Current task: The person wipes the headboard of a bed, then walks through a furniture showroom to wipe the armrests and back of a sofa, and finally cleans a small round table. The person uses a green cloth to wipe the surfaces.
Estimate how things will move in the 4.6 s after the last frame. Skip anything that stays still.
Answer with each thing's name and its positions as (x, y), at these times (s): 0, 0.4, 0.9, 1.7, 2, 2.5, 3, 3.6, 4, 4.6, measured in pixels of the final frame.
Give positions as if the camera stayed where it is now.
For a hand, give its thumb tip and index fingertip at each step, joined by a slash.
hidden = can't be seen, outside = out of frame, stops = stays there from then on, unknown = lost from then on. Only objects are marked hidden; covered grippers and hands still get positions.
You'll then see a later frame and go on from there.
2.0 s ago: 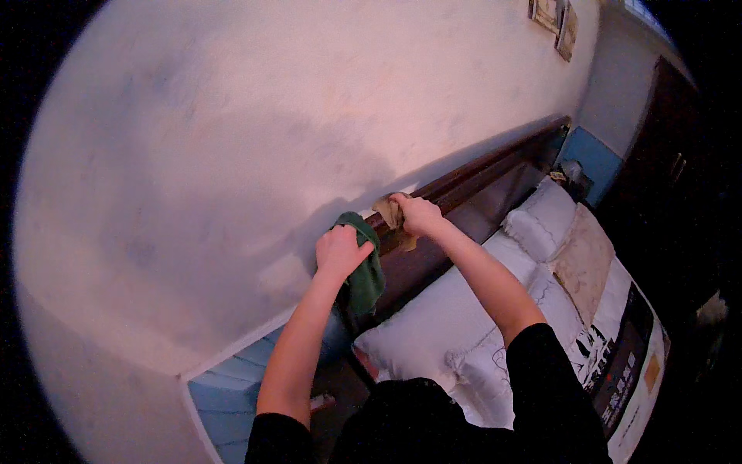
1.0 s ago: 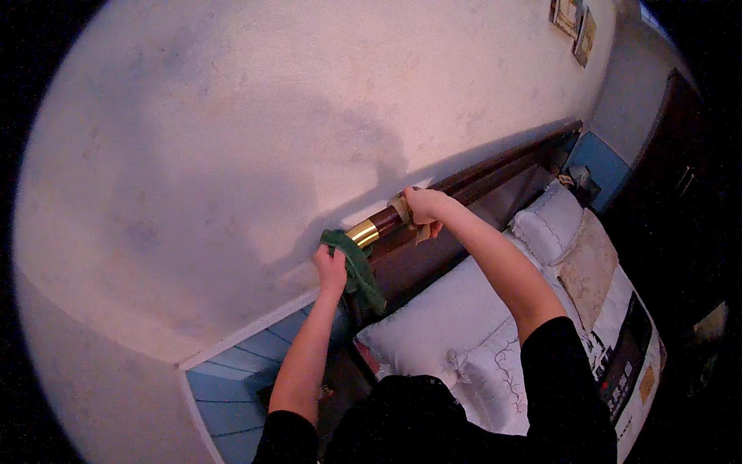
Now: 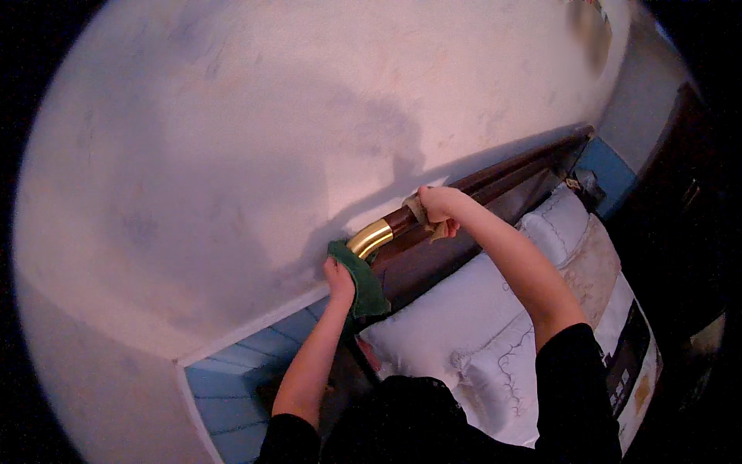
green cloth: (362, 281) (355, 268) (373, 266) (366, 305) (402, 384) (442, 436) outside hidden hidden hidden
small tan rag: (423, 216) (422, 215) (420, 214) (385, 333) (422, 417) (439, 461) outside hidden hidden hidden
left hand: (338, 254)/(344, 249) (368, 266)/(355, 248) (369, 242)/(359, 240) (358, 315)/(358, 317) (392, 382)/(402, 373) (440, 425)/(462, 431) outside unknown
right hand: (434, 215)/(428, 195) (435, 217)/(430, 199) (434, 214)/(429, 199) (380, 343)/(378, 324) (420, 420)/(417, 409) (434, 462)/(441, 451) outside unknown

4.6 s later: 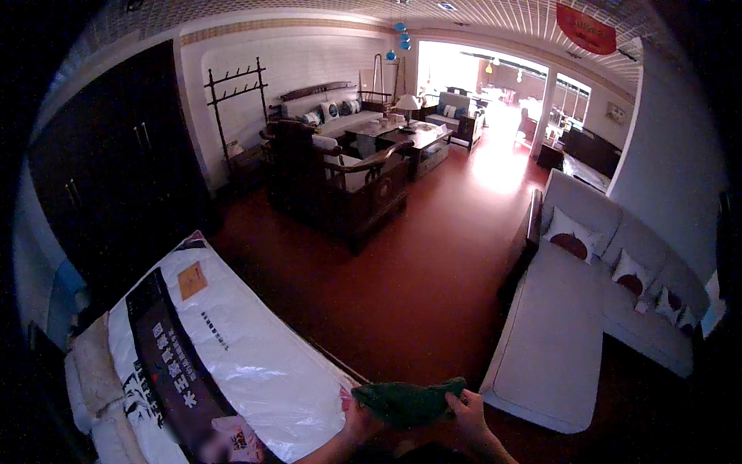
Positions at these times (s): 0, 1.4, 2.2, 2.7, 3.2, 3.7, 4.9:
green cloth: (407, 403) (329, 196) (236, 170) (214, 164) (192, 173) (166, 174) (108, 227)
small tan rag: hidden hidden (254, 168) (221, 166) (198, 172) (174, 177) (107, 224)
left hand: (359, 385)/(389, 386) (335, 180)/(332, 177) (247, 162)/(246, 162) (221, 157)/(219, 158) (198, 166)/(195, 169) (171, 168)/(167, 169) (110, 222)/(104, 226)
right hand: (445, 395)/(441, 398) (339, 188)/(340, 193) (250, 168)/(248, 169) (221, 167)/(218, 166) (198, 172)/(194, 175) (173, 178)/(171, 179) (106, 224)/(105, 228)

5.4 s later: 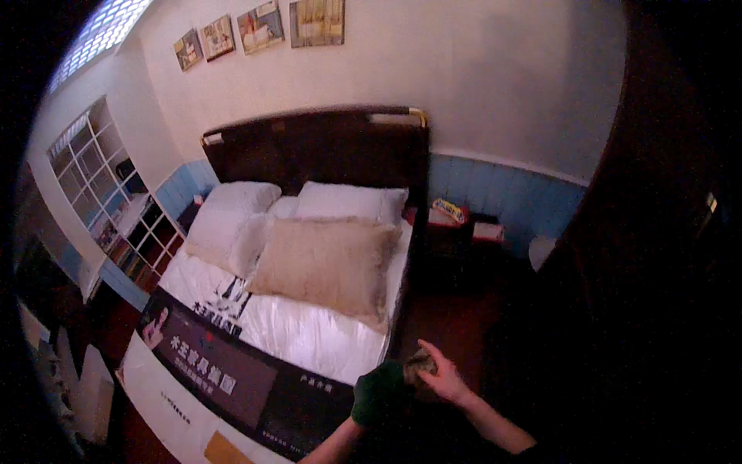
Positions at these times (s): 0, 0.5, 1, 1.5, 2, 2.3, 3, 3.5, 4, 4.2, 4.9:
green cloth: (379, 391) (415, 296) (394, 218) (411, 178) (404, 141) (400, 119) (342, 112) (314, 117) (286, 132) (298, 127) (364, 113)
small tan rag: (419, 368) (441, 297) (420, 215) (437, 180) (437, 160) (430, 136) (392, 115) (386, 115) stops
left hand: (412, 399)/(408, 381) (443, 292)/(438, 276) (426, 213)/(415, 201) (421, 176)/(418, 176) (424, 140)/(424, 138) (419, 126)/(420, 124) (357, 111)/(356, 107) (322, 114)/(319, 110) (292, 126)/(291, 125) (307, 122)/(304, 122) (377, 110)/(374, 112)
right hand: (419, 371)/(420, 344) (441, 298)/(431, 285) (422, 216)/(419, 202) (440, 180)/(437, 173) (440, 161)/(437, 157) (432, 139)/(430, 132) (392, 117)/(390, 111) (385, 116)/(385, 111) stops

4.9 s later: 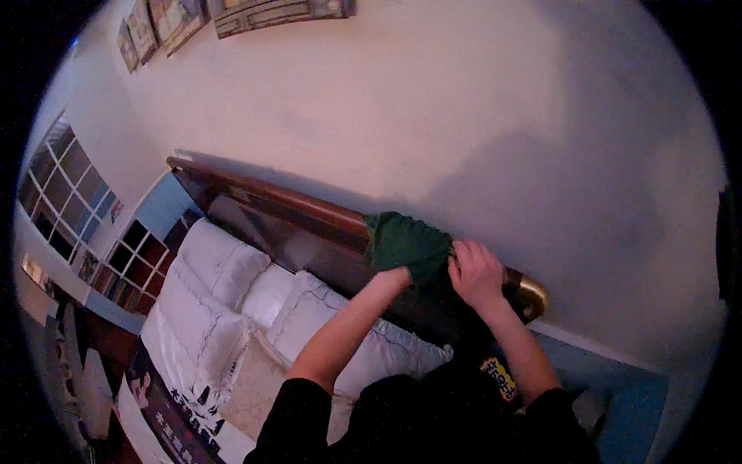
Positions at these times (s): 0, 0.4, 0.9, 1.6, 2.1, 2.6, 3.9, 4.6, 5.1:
green cloth: (407, 245) (410, 246) (462, 264) (451, 259) (448, 261) (449, 261) (451, 262) (454, 300) (473, 314)
small tan rag: (452, 251) hidden hidden hidden hidden hidden (509, 280) hidden hidden
left hand: (442, 250)/(432, 247) (448, 255)/(443, 250) (501, 280)/(492, 273) (486, 277)/(488, 275) (481, 281)/(484, 277) (485, 277)/(483, 274) (485, 277)/(481, 273) (482, 321)/(481, 314) (483, 328)/(484, 321)
right hand: (457, 259)/(460, 245) (509, 268)/(514, 268) (511, 263)/(515, 266) (515, 263)/(519, 269) (515, 265)/(520, 271) (515, 267)/(519, 268) (515, 280)/(521, 271) (536, 278)/(533, 275) (535, 283)/(533, 279)

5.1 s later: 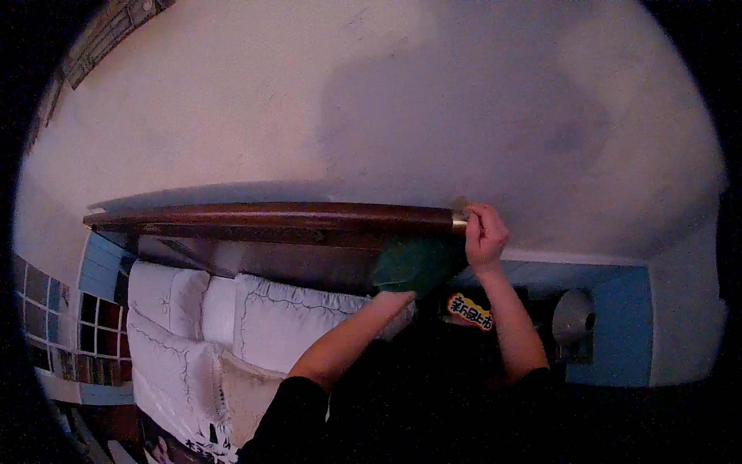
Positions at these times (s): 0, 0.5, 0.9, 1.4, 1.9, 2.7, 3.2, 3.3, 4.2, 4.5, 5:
green cloth: (415, 264) (360, 266) (341, 275) (285, 267) (291, 269) (203, 256) (206, 256) (221, 258) (364, 264) (368, 262) (360, 258)
small tan rag: hidden hidden hidden (471, 231) (393, 254) (399, 244) (400, 246) (399, 246) (417, 243) (411, 243) (441, 262)
left hand: (430, 276)/(429, 268) (384, 273)/(382, 266) (363, 265)/(360, 258) (309, 255)/(303, 250) (304, 254)/(298, 247) (208, 234)/(201, 231) (213, 236)/(207, 235) (229, 238)/(222, 236) (388, 258)/(380, 246) (394, 252)/(386, 240) (395, 249)/(388, 238)
right hand: (472, 215)/(468, 210) (472, 214)/(471, 206) (474, 217)/(472, 208) (482, 216)/(477, 206) (393, 253)/(386, 239) (395, 246)/(396, 235) (393, 247)/(393, 234) (392, 247)/(391, 235) (414, 257)/(415, 237) (410, 254)/(417, 235) (448, 275)/(448, 252)

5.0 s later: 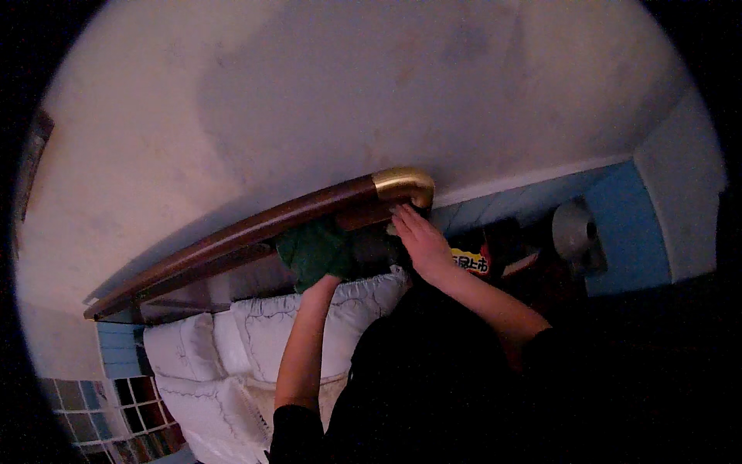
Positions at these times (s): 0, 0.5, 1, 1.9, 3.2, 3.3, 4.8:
green cloth: (314, 253) (318, 244) (325, 240) (316, 244) (322, 224) (314, 224) (174, 278)
small tan rag: (394, 227) (381, 183) (397, 204) (414, 227) (416, 188) stops
left hand: (344, 232)/(335, 223) (348, 221)/(338, 214) (342, 223)/(333, 216) (355, 220)/(347, 214) (347, 213)/(338, 207) (334, 217)/(325, 212) (176, 257)/(172, 259)
right hand: (407, 238)/(398, 215) (380, 195)/(379, 171) (355, 193)/(354, 179) (421, 220)/(433, 204) (419, 195)/(411, 166) stops

